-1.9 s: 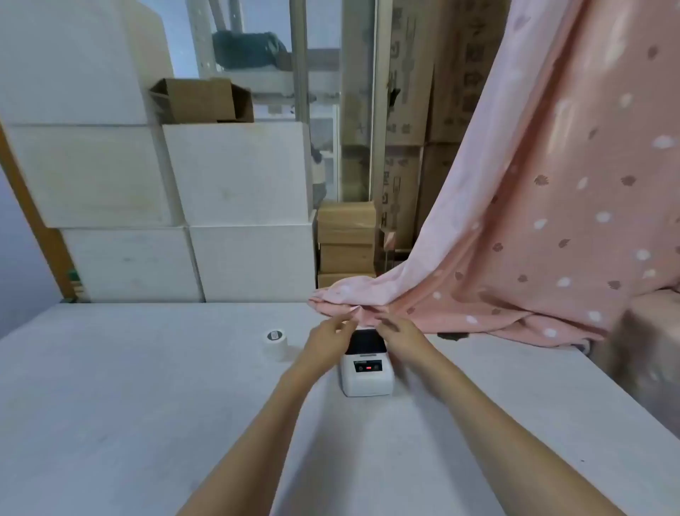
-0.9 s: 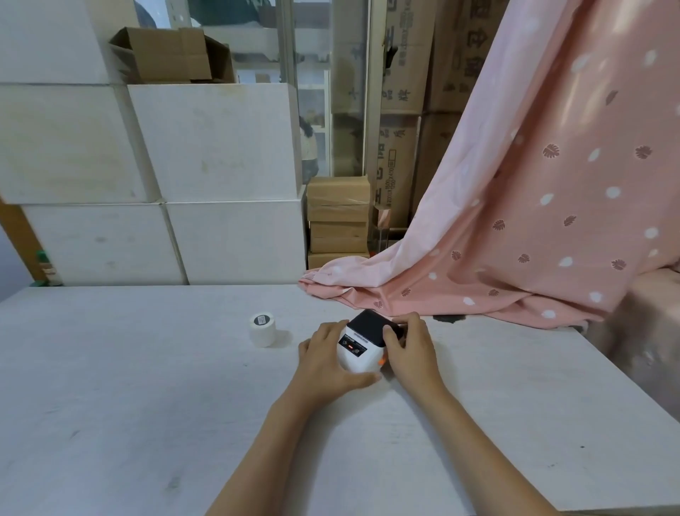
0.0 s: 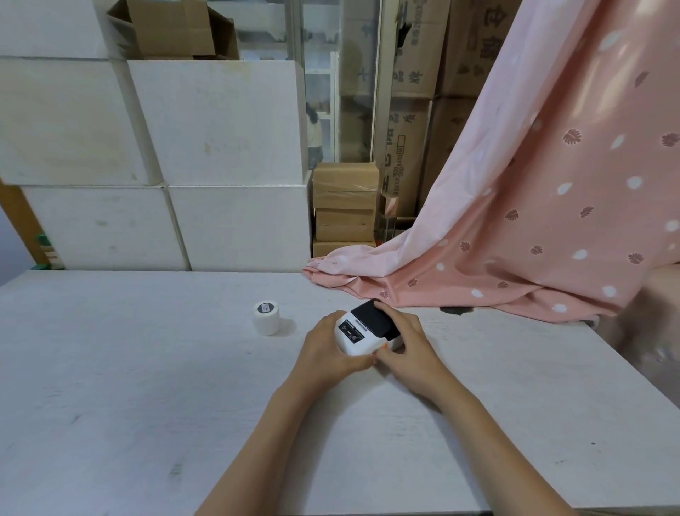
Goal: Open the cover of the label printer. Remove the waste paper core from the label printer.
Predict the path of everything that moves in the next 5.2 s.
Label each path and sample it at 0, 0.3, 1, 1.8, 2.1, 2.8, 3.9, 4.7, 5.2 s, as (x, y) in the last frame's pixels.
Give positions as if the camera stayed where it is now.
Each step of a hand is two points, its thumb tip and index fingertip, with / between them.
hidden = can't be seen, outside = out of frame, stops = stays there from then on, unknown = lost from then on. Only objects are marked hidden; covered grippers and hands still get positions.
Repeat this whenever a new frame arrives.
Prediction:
white label printer with black cover: (367, 329) (367, 329) (371, 331) (398, 349) (392, 348) (385, 346) (378, 335) (373, 330) (381, 331)
thin white paper core: hidden hidden (384, 340) (384, 340) (384, 340) hidden (447, 336) (450, 343) (452, 346)
left hand: (377, 355)/(360, 319) (378, 354)/(360, 320) (381, 354)/(361, 321) (380, 369)/(379, 341) (382, 362)/(375, 338) (371, 351)/(373, 334) (366, 347)/(365, 331) (360, 348)/(361, 332) (356, 336)/(358, 334)
right hand: (380, 349)/(376, 300) (378, 351)/(374, 301) (403, 312)/(392, 306) (397, 302)/(396, 310) (385, 382)/(412, 333) (393, 327)/(385, 340) (456, 344)/(471, 341) (372, 357)/(395, 314) (349, 357)/(404, 351)

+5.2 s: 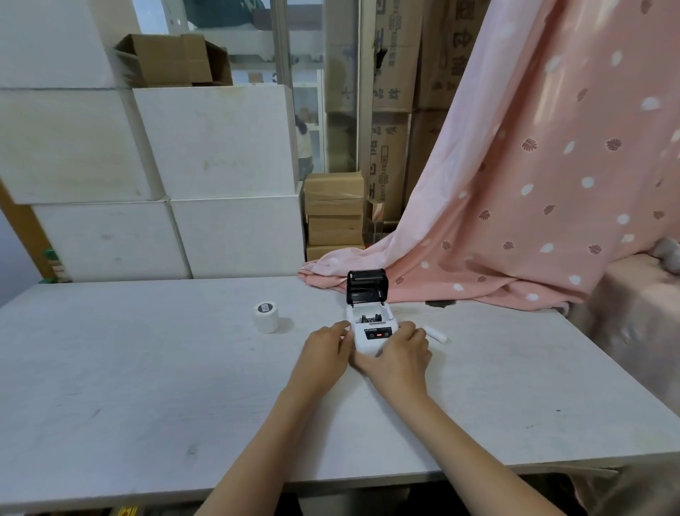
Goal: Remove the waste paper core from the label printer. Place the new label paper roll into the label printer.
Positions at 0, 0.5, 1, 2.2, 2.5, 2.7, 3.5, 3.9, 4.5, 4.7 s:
white label paper roll: (266, 317) (266, 317) (265, 312) (368, 297) (370, 292) (373, 286) (378, 293) (374, 301) (364, 309) (363, 312)
left hand: (348, 328)/(350, 327) (268, 316)/(252, 285) (278, 323)/(268, 312) (361, 295)/(366, 298) (364, 290)/(367, 288) (367, 286)/(369, 284) (346, 333)/(363, 310) (365, 345)/(362, 318) (353, 339)/(358, 325) (353, 338)/(358, 321)
right hand: (343, 347)/(393, 340) (311, 315)/(311, 297) (286, 317)/(279, 324) (361, 299)/(357, 282) (387, 285)/(372, 276) (380, 288)/(374, 270) (386, 288)/(382, 278) (380, 297)/(374, 294) (367, 306)/(364, 291) (366, 308)/(363, 294)

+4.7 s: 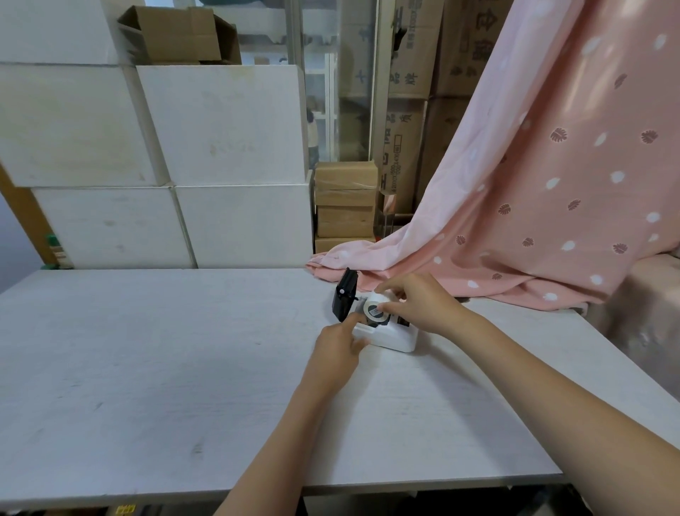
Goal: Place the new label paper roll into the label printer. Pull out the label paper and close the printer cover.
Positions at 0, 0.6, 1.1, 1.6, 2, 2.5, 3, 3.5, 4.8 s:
left hand: (364, 335)/(369, 318) (365, 336)/(364, 327) (361, 339)/(361, 311) (363, 337)/(370, 296) (361, 339)/(368, 298) (364, 340)/(371, 299) (364, 340)/(376, 303) (366, 338)/(377, 311) (372, 343)/(376, 300)
right hand: (379, 305)/(376, 289) (373, 314)/(369, 301) (377, 315)/(368, 302) (379, 299)/(375, 290) (385, 301)/(391, 305) (401, 309)/(404, 313) (425, 320)/(426, 323) (445, 327)/(444, 331) (455, 316)/(455, 319)

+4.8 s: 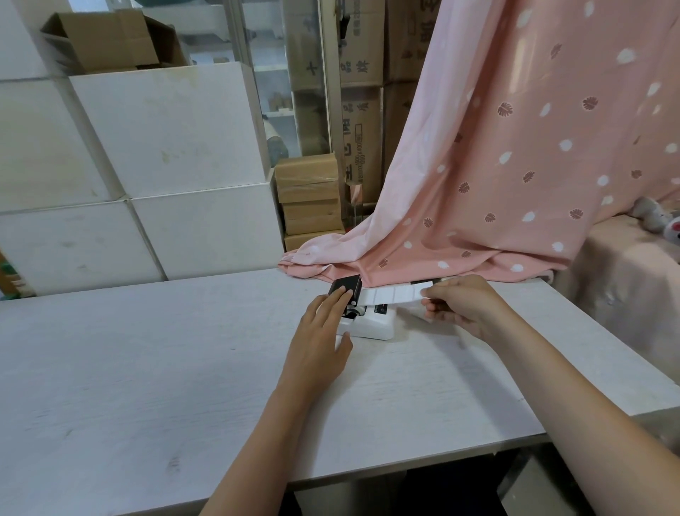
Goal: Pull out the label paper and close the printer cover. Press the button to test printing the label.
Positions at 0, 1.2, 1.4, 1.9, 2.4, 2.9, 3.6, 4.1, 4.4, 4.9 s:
left hand: (346, 334)/(345, 291) (352, 337)/(364, 302) (353, 333)/(363, 304) (366, 329)/(364, 307) (338, 312)/(336, 296) (330, 311)/(328, 292) (331, 311)/(342, 292) (335, 314)/(333, 288) stops
right hand: (423, 297)/(424, 301) (417, 301)/(405, 305) (412, 286)/(405, 298) (434, 279)/(407, 296) (413, 282)/(387, 304) (383, 308)/(379, 296) (367, 316)/(350, 288) (369, 318)/(350, 286) (360, 311)/(348, 285) (363, 312)/(350, 285)

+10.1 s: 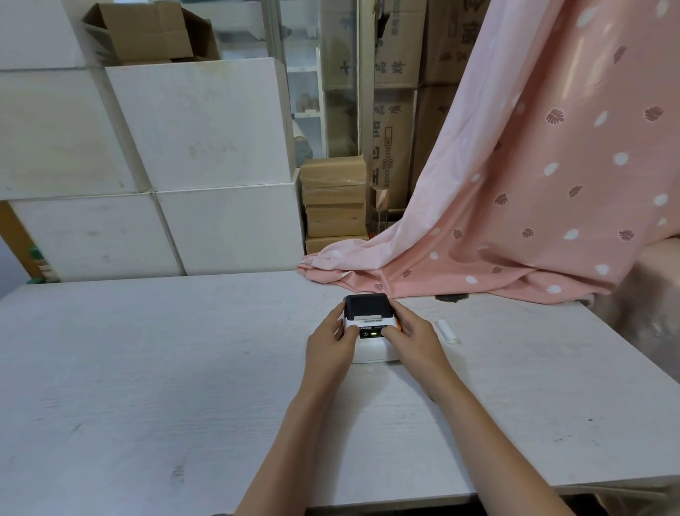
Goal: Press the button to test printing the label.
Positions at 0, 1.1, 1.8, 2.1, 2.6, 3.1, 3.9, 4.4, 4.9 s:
right hand: (387, 332)/(370, 301) (388, 332)/(370, 302) (386, 332)/(370, 300) (387, 331)/(370, 302) (384, 327)/(370, 299) (381, 327)/(372, 297) (375, 321)/(367, 298) stops

